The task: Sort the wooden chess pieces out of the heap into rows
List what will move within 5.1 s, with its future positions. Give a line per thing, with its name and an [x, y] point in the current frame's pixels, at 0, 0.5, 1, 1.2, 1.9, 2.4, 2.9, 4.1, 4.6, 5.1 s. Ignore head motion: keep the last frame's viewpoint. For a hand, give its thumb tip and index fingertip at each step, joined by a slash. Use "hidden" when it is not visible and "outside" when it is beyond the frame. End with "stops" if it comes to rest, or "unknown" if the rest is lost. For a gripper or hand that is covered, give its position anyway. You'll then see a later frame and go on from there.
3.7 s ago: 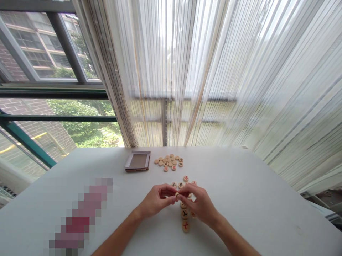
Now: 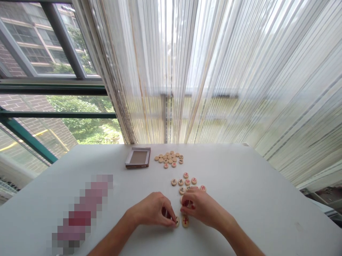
wooden chess piece with black cross-like character: [174, 159] [174, 159] [174, 159] [174, 159] [174, 159] [174, 159] [174, 159] [177, 158] [178, 182] [183, 195]
left hand: [174, 226]/[178, 223] [177, 216]/[177, 213] [178, 222]/[177, 213] [178, 222]/[177, 213] [178, 218]/[178, 211] [166, 178]/[169, 175] [163, 168]/[170, 160] [177, 159]/[178, 159] [176, 185]/[178, 181] [173, 178]/[177, 174]
right hand: [183, 210]/[185, 209] [189, 204]/[192, 205] [185, 208]/[191, 208] [185, 207]/[191, 207] [187, 206]/[193, 207] [199, 171]/[196, 171] [201, 167]/[198, 169] [200, 167]/[197, 170] [185, 186]/[179, 182] [186, 197]/[181, 196]

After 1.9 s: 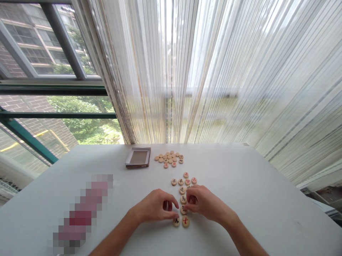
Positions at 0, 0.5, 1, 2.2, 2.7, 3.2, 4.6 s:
wooden chess piece with black cross-like character: [175, 159] [175, 159] [175, 159] [177, 157] [177, 182] [183, 194] [169, 179]
left hand: [178, 218]/[178, 211] [166, 178]/[169, 175] [163, 168]/[170, 160] [177, 159]/[178, 159] [176, 185]/[178, 181] [173, 178]/[177, 174] [171, 176]/[171, 173]
right hand: [188, 206]/[193, 206] [199, 170]/[196, 171] [201, 167]/[198, 169] [200, 167]/[197, 170] [185, 186]/[179, 182] [187, 197]/[181, 195] [191, 175]/[187, 174]

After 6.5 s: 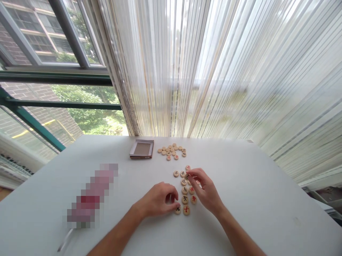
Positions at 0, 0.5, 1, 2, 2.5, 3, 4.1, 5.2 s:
wooden chess piece with black cross-like character: [176, 201] [176, 200] [176, 200] hidden hidden hidden [175, 197] [178, 182]
left hand: [178, 205]/[177, 201] [177, 204]/[178, 202] [178, 202]/[178, 200] [176, 202]/[189, 199] [176, 200]/[188, 195] [179, 212]/[190, 209] [179, 214]/[190, 213] [180, 187]/[178, 180]
right hand: [191, 176]/[186, 173] [190, 176]/[186, 174] [192, 174]/[189, 171] [192, 174]/[189, 172] [191, 175]/[187, 173] [190, 175]/[187, 174] [190, 175]/[187, 173] [183, 184]/[180, 181]

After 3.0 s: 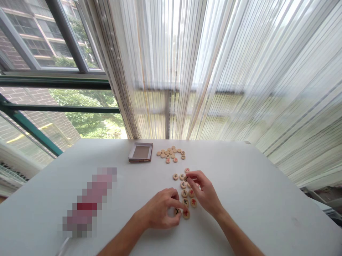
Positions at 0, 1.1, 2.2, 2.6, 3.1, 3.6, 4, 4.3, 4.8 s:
wooden chess piece with black cross-like character: hidden [174, 201] [177, 185] [177, 184] [179, 185] [180, 186] [180, 189] [181, 188] [178, 185]
left hand: [178, 216]/[189, 213] [179, 218]/[190, 216] [179, 190]/[178, 183] [178, 190]/[177, 182] [178, 190]/[178, 182] [178, 192]/[180, 182] [180, 194]/[184, 186] [179, 193]/[182, 184] [178, 189]/[180, 180]
right hand: [189, 178]/[186, 176] [189, 178]/[186, 176] [182, 187]/[179, 184] [181, 188]/[179, 183] [183, 186]/[179, 182] [183, 187]/[180, 184] [180, 189]/[183, 188] [183, 184]/[181, 186] [182, 187]/[179, 182]

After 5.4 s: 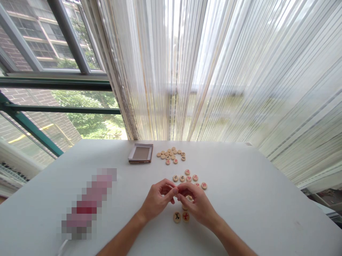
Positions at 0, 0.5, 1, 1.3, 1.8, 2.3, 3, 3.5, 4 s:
left hand: [178, 190]/[178, 190] [176, 188]/[180, 185] [178, 193]/[180, 183] [179, 194]/[180, 185] [179, 198]/[183, 191] [178, 192]/[179, 183] [178, 191]/[176, 190] [176, 187]/[180, 184] [180, 194]/[181, 184]
right hand: [178, 194]/[176, 192] [179, 192]/[177, 189] [181, 190]/[179, 187] [182, 189]/[180, 188] [180, 191]/[183, 192] [182, 188]/[180, 187] [178, 195]/[177, 194] [181, 192]/[180, 189] [181, 189]/[180, 188]

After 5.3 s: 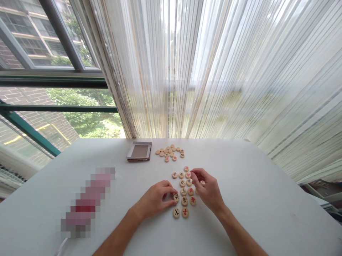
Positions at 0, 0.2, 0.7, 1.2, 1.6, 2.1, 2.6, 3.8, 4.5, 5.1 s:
left hand: [177, 203]/[179, 196] [176, 205]/[180, 196] [176, 202]/[180, 199] [176, 211]/[180, 199] [176, 204]/[180, 199] [175, 209]/[180, 197] [176, 211]/[179, 198] [176, 209]/[179, 198] [176, 201]/[178, 197] [172, 187]/[174, 185]
right hand: [192, 174]/[190, 174] [192, 174]/[190, 174] [186, 190]/[193, 193] [187, 202]/[195, 199] [189, 195]/[198, 196] [194, 187]/[203, 190] [189, 213]/[199, 205] [189, 198]/[199, 200] [190, 190]/[201, 197] [200, 170]/[207, 180]

